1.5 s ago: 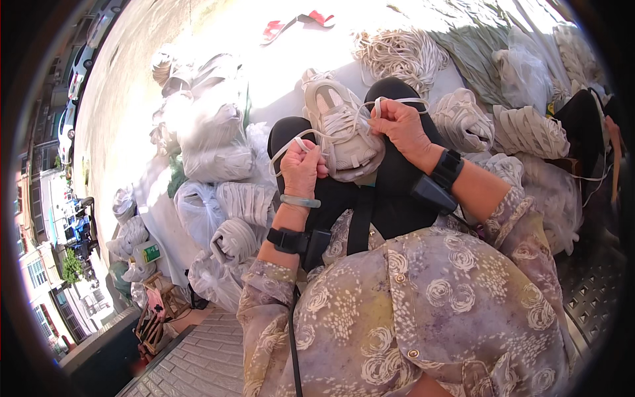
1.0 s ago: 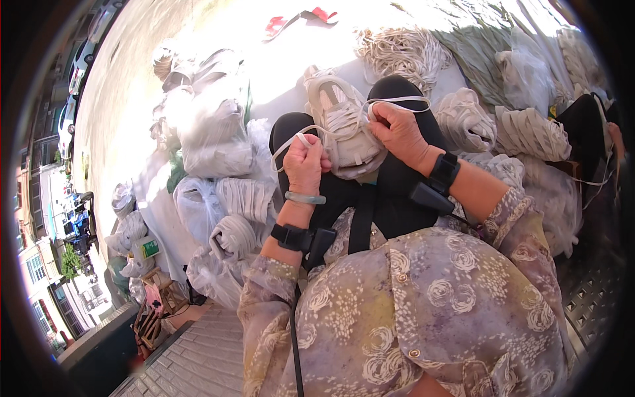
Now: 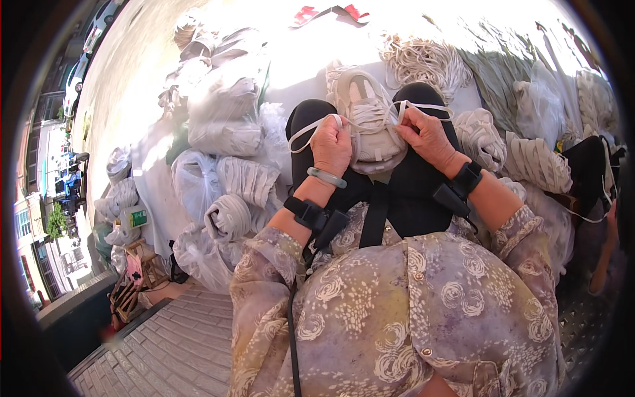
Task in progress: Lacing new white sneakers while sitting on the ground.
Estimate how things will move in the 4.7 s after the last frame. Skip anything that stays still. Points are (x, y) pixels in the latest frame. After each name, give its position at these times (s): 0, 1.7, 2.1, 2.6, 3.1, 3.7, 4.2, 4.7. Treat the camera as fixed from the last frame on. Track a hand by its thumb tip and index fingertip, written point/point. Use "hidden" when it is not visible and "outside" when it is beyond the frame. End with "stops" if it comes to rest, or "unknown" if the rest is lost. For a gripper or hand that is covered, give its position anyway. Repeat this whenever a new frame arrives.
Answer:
left hand: (342, 127)/(345, 125) (355, 146)/(356, 130) (383, 139)/(386, 132) (387, 131)/(382, 132) (356, 152)/(352, 154) (289, 174)/(287, 167) (341, 125)/(341, 119) (343, 121)/(350, 126)
right hand: (400, 129)/(405, 127) (489, 175)/(495, 175) (415, 148)/(417, 141) (393, 137)/(397, 135) (399, 139)/(394, 123) (399, 139)/(397, 126) (401, 121)/(403, 118) (407, 124)/(407, 121)

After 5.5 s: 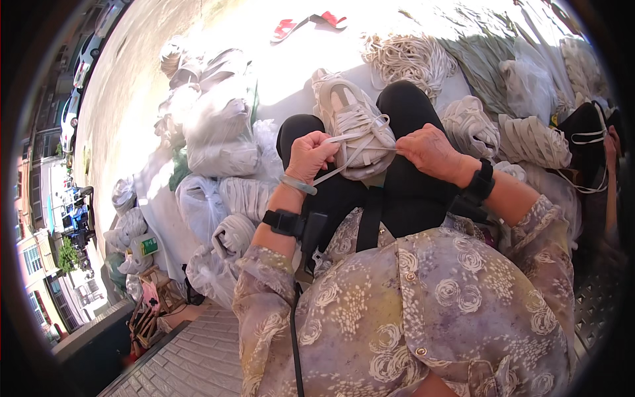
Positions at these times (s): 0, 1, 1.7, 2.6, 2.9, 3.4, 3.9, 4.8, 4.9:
left hand: (336, 142)/(335, 145) (311, 161)/(310, 160) (312, 165)/(310, 163) (373, 159)/(375, 150) (377, 155)/(376, 142) (377, 154)/(379, 145) (375, 154)/(378, 142) (370, 145)/(370, 141) (370, 143)/(368, 143)
right hand: (403, 154)/(406, 149) (470, 122)/(470, 116) (480, 126)/(481, 123) (402, 135)/(402, 143) (383, 141)/(386, 145) (380, 123)/(380, 125) (377, 129)/(381, 133) (383, 138)/(385, 138) (383, 137)/(384, 139)

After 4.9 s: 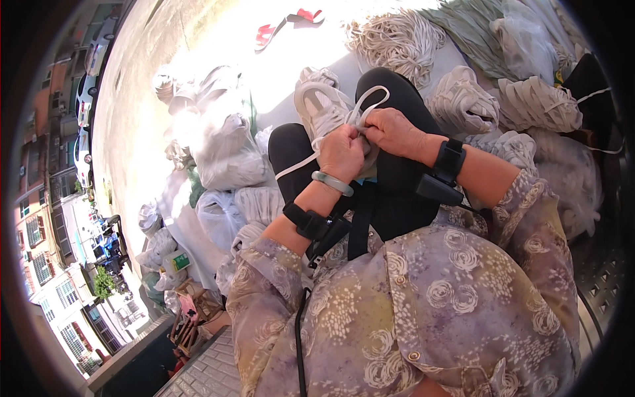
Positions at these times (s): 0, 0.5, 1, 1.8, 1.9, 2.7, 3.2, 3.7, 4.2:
laced white sneaker uppers: (331, 119) (337, 129) (338, 129) (343, 125) (342, 126) (331, 122) stops
left hand: (357, 139)/(356, 139) (322, 184)/(317, 185) (317, 189)/(313, 182) (258, 198)/(258, 193) (251, 199)/(251, 195) (323, 144)/(330, 149) (321, 135)/(320, 130) (326, 136)/(325, 131) (316, 136)/(313, 138)
right hand: (367, 132)/(370, 132) (366, 136)/(366, 125) (368, 135)/(370, 118) (374, 129)/(372, 114) (374, 131)/(371, 115) (351, 156)/(351, 163) (351, 154)/(351, 159) (347, 153)/(344, 153) (348, 149)/(351, 156)

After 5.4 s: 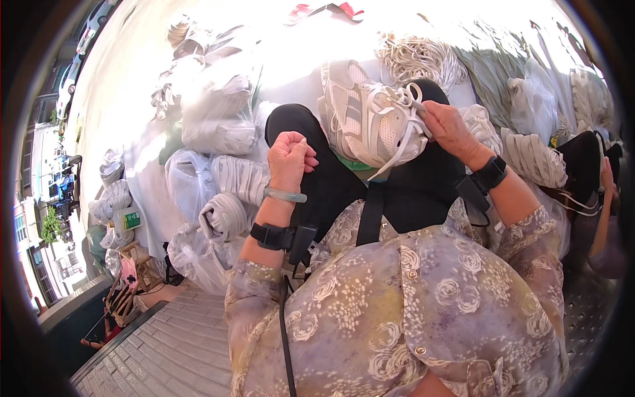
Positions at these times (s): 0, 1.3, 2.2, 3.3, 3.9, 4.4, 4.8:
laced white sneaker uppers: (382, 119) (351, 121) (390, 113) (361, 72) (342, 81) (342, 80) (337, 76)
white shoelace: (400, 107) (352, 110) (427, 106) (377, 67) (344, 77) (345, 74) (337, 71)
left hand: (304, 139)/(305, 140) (329, 135)/(325, 136) (331, 128)/(326, 126) (374, 165)/(369, 151) (368, 166)/(365, 157) (366, 165)/(364, 157) (364, 167)/(359, 151)
right hand: (422, 113)/(423, 116) (387, 124)/(383, 111) (424, 119)/(417, 108) (404, 81)/(402, 78) (366, 90)/(364, 79) (365, 88)/(366, 79) (365, 98)/(373, 100)

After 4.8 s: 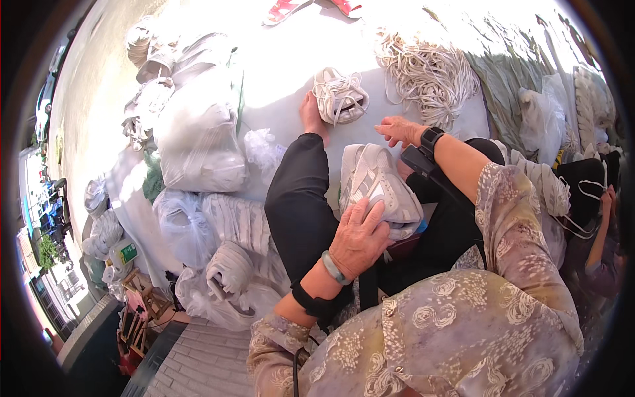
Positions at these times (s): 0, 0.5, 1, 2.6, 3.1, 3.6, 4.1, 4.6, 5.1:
short stack of unlaced sneaker uppers: (378, 189) (365, 187) (385, 193) (395, 158) (400, 167) (402, 173) (403, 181) (399, 166) (366, 173)
tall stack of unlaced sneaker uppers: (230, 268) (230, 268) (230, 268) (224, 271) (228, 263) (228, 267) (228, 267) (219, 287) (300, 239)
left hand: (387, 243)/(383, 229) (363, 242)/(358, 234) (366, 252)/(361, 247) (241, 265)/(224, 268) (245, 257)/(235, 255) (232, 256)/(233, 247) (236, 263)/(236, 254) (220, 314)/(210, 290) (311, 308)/(290, 273)
right hand: (375, 127)/(381, 124) (370, 126)/(363, 146) (389, 134)/(378, 141) (400, 116)/(386, 126) (401, 136)/(391, 140) (401, 141)/(391, 151) (403, 146)/(391, 155) (398, 132)/(389, 140) (372, 144)/(376, 145)

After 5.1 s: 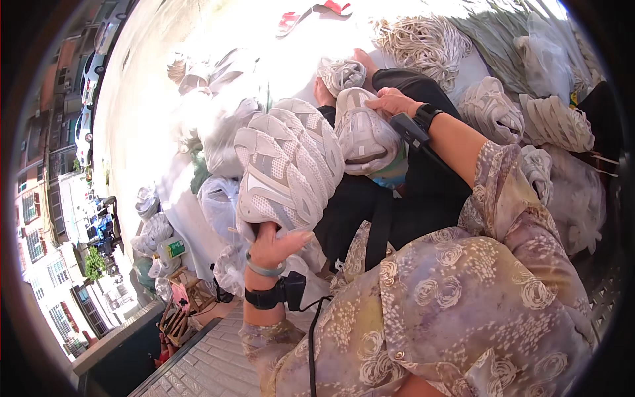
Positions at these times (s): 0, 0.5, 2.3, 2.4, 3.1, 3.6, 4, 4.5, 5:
short stack of unlaced sneaker uppers: (365, 131) (357, 104) hidden hidden hidden hidden hidden hidden hidden
tall stack of unlaced sneaker uppers: (289, 167) (341, 158) (352, 135) (351, 135) (361, 144) (364, 139) (365, 136) (362, 142) (370, 132)
left hand: (304, 238)/(285, 202) (351, 232)/(350, 202) (407, 195)/(405, 167) (409, 198)/(408, 169) (365, 183)/(343, 161) (357, 192)/(340, 164) (374, 206)/(341, 148) (370, 205)/(344, 156) (378, 196)/(348, 140)
right hand: (362, 103)/(370, 106) (354, 106)/(358, 110) (354, 173)/(349, 140) (356, 171)/(351, 139) (371, 178)/(358, 145) (368, 155)/(359, 135) (430, 76)/(431, 79) stops

